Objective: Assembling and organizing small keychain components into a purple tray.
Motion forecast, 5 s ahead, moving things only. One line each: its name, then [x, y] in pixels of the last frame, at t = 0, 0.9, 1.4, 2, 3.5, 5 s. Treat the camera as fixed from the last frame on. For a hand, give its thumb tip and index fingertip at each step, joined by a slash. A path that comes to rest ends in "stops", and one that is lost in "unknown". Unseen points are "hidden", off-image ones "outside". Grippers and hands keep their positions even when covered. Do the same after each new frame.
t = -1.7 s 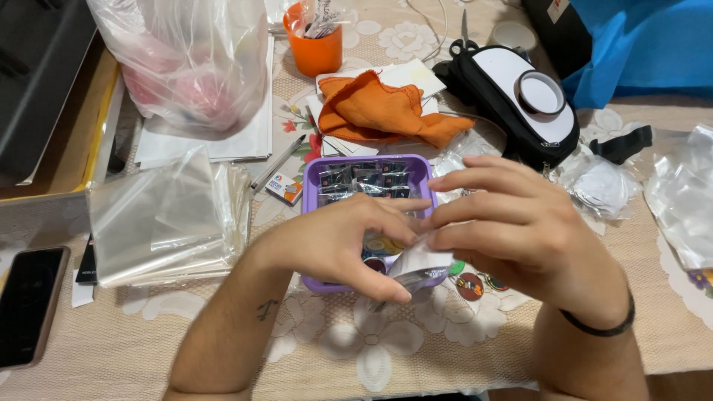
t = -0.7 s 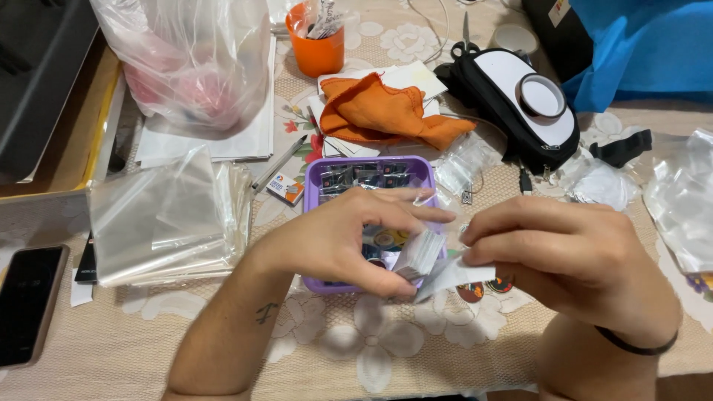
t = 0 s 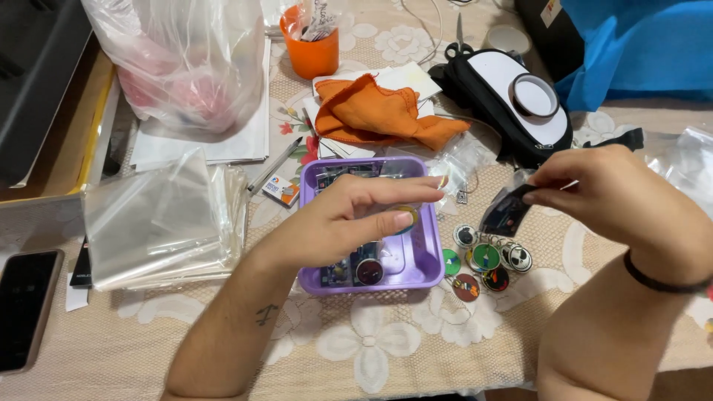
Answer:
stack of black printed cards: [507, 211] [491, 194] [484, 187] stops
single black backing card with white reverse: hidden [395, 225] [394, 210] [435, 185] [405, 233] [446, 225]
round yellow and blue keychain: [403, 215] [405, 188] [414, 174] [422, 214] [410, 196] hidden
small clear plastic sleeve: [401, 184] [395, 160] [399, 141] [415, 200] [409, 180] [443, 238]
left hand: [409, 219]/[440, 195] [405, 204]/[406, 108] [406, 183]/[405, 137] [413, 217]/[417, 206] [375, 178]/[394, 169] [417, 238]/[430, 232]
right hand: [531, 200]/[539, 194] [415, 217]/[413, 213] [418, 208]/[418, 198] [438, 198]/[444, 165] [426, 234]/[414, 224] unknown

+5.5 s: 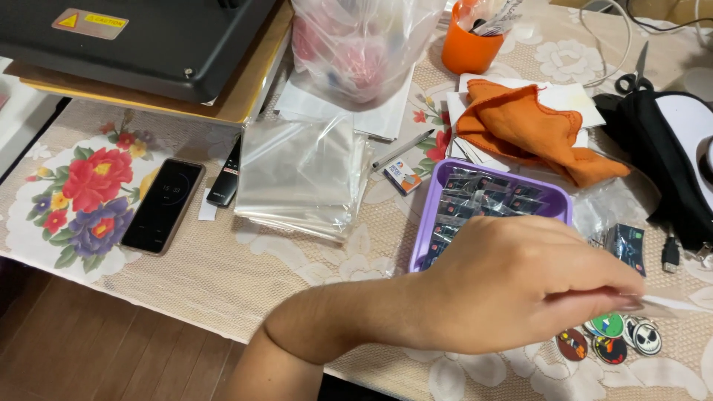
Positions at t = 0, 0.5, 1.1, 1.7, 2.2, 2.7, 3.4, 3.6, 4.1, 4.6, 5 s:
single black backing card with white reverse: [674, 303] [671, 315] [693, 322] [654, 300] [661, 284] [621, 262] [628, 255] [636, 265] [602, 255] [613, 247] [621, 215]
round yellow and blue keychain: hidden hidden hidden [616, 310] [607, 288] [601, 271] [614, 269] [650, 284] [604, 274] [594, 267] [607, 237]
small clear plastic sleeve: [663, 309] [625, 310] [657, 317] [645, 302] [640, 284] [629, 266] [628, 259] [638, 259] [607, 250] [613, 244] [643, 211]
left hand: [625, 294]/[637, 288] [620, 301]/[620, 292] [650, 322]/[659, 308] [635, 294]/[651, 274] [593, 298]/[624, 281] [582, 277]/[625, 270] [611, 284]/[620, 250] [638, 287]/[653, 242] [606, 228]/[605, 228] [619, 238]/[622, 201] [598, 262]/[612, 222]

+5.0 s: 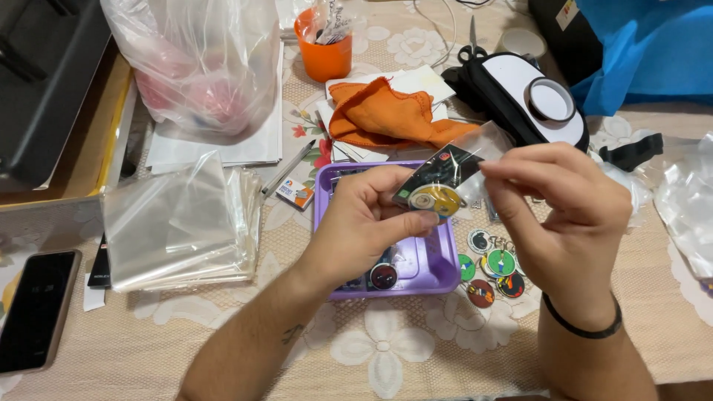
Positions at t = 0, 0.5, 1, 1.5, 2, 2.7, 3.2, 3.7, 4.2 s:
single black backing card with white reverse: [438, 178] [434, 180] [433, 178] [426, 175] [435, 207] [428, 202] [428, 205] [412, 222] [412, 225]
round yellow and blue keychain: [435, 200] [432, 201] [432, 199] [431, 193] [441, 219] [433, 213] [434, 210] [414, 234] [415, 239]
small clear plastic sleeve: [451, 170] [445, 172] [446, 169] [433, 167] [437, 202] [430, 199] [427, 197] [412, 219] [412, 223]
left hand: [438, 223]/[440, 185] [435, 221]/[438, 183] [437, 221]/[436, 180] [431, 207]/[430, 175] [422, 190]/[428, 184] [414, 187]/[408, 177] [417, 202]/[419, 192] [399, 214]/[403, 208] [401, 216]/[399, 212]
right hand: [491, 172]/[489, 169] [491, 178]/[480, 167] [495, 189]/[543, 145] [530, 188]/[577, 169] [473, 189]/[507, 201] [458, 189]/[464, 179] [444, 202]/[446, 199] [429, 212]/[426, 214] [422, 221]/[427, 216]

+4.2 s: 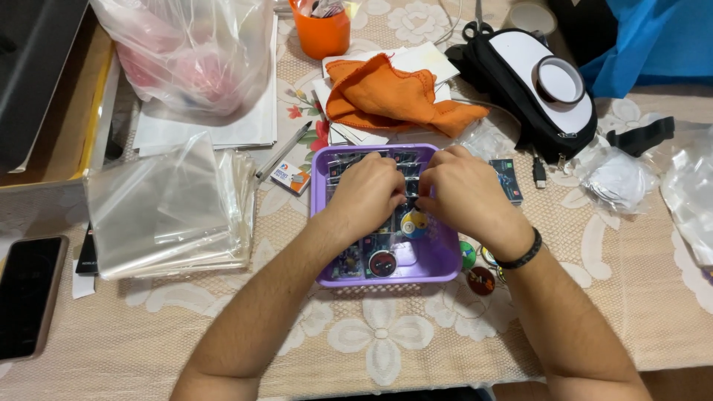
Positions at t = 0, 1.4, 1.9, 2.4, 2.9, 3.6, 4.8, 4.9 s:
round black and white keychain: [482, 227] [482, 227] [486, 225] [467, 230] [465, 234] [513, 161] [466, 200] [454, 190]
small clear plastic sleeve: hidden [298, 268] [399, 222] [437, 167] [443, 202] [459, 170] [457, 213] [454, 209]
left hand: [400, 200]/[398, 195] [303, 254]/[303, 259] [394, 220]/[397, 169] [435, 197]/[429, 181] [448, 184]/[450, 170] [440, 168]/[440, 160] [451, 210]/[462, 197] [444, 202]/[450, 193]
right hand: [421, 205]/[427, 200] [490, 218]/[487, 201] [474, 237]/[486, 218] [454, 222]/[439, 191] [444, 219]/[439, 216] [498, 185]/[513, 139] [473, 234]/[490, 195] [476, 258]/[488, 185]

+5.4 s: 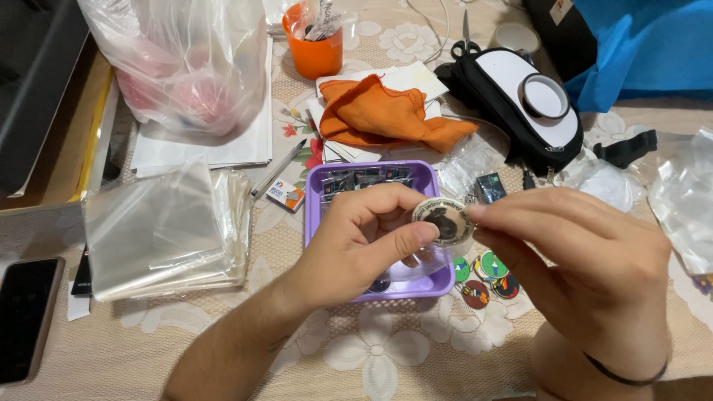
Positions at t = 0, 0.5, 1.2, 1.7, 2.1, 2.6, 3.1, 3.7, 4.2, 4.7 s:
round black and white keychain: [442, 222] [426, 237] [425, 236] [451, 227] [468, 227] [445, 247] [400, 230] [413, 228] [440, 227] [400, 243]
small clear plastic sleeve: [432, 247] [436, 256] [423, 242] [443, 239] [464, 238] [446, 240] [405, 225] [422, 209] [447, 217] [406, 224]
left hand: [434, 232]/[436, 225] [444, 246]/[462, 217] [424, 221]/[433, 219] [421, 235]/[426, 221] [435, 260]/[433, 239] [435, 279]/[423, 254] [401, 226]/[395, 216] [423, 253]/[428, 172] [426, 224]/[425, 214] [404, 206]/[410, 211]
right hand: [480, 226]/[473, 212] [462, 245]/[449, 232] [443, 247]/[445, 189] [475, 227]/[470, 196] [497, 216]/[496, 207] [474, 216]/[481, 216] [427, 233]/[418, 191] [464, 203]/[480, 192] [488, 192]/[497, 185] [424, 242]/[454, 196]

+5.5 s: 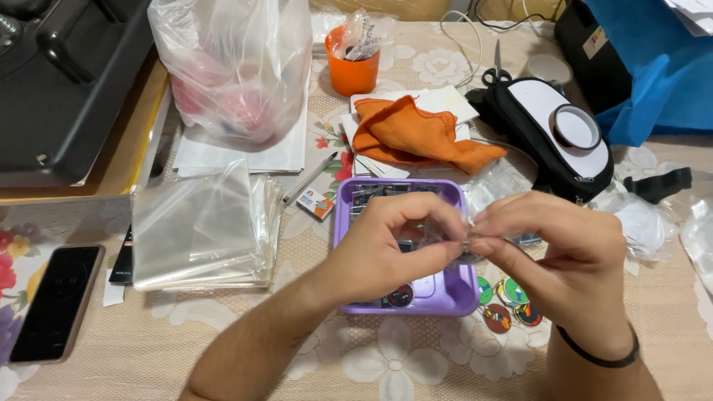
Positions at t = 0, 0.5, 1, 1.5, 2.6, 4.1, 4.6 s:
stack of black printed cards: [528, 238] [528, 238] [528, 238] [528, 238] [528, 238] [473, 262] [440, 292]
round black and white keychain: [468, 251] [448, 250] [427, 282] [447, 279] [483, 261] hidden hidden
small clear plastic sleeve: [469, 239] [452, 248] [433, 254] [449, 256] [494, 246] hidden hidden
left hand: [459, 246]/[461, 241] [453, 234]/[454, 224] [454, 240]/[450, 157] [462, 241]/[431, 205] [477, 268]/[507, 253] [477, 312]/[494, 238] [434, 329]/[434, 284]
right hand: [474, 239]/[480, 240] [530, 206]/[537, 177] [507, 201]/[506, 183] [492, 229]/[497, 237] [513, 228]/[507, 217] [473, 297]/[515, 268] [507, 309]/[461, 289]

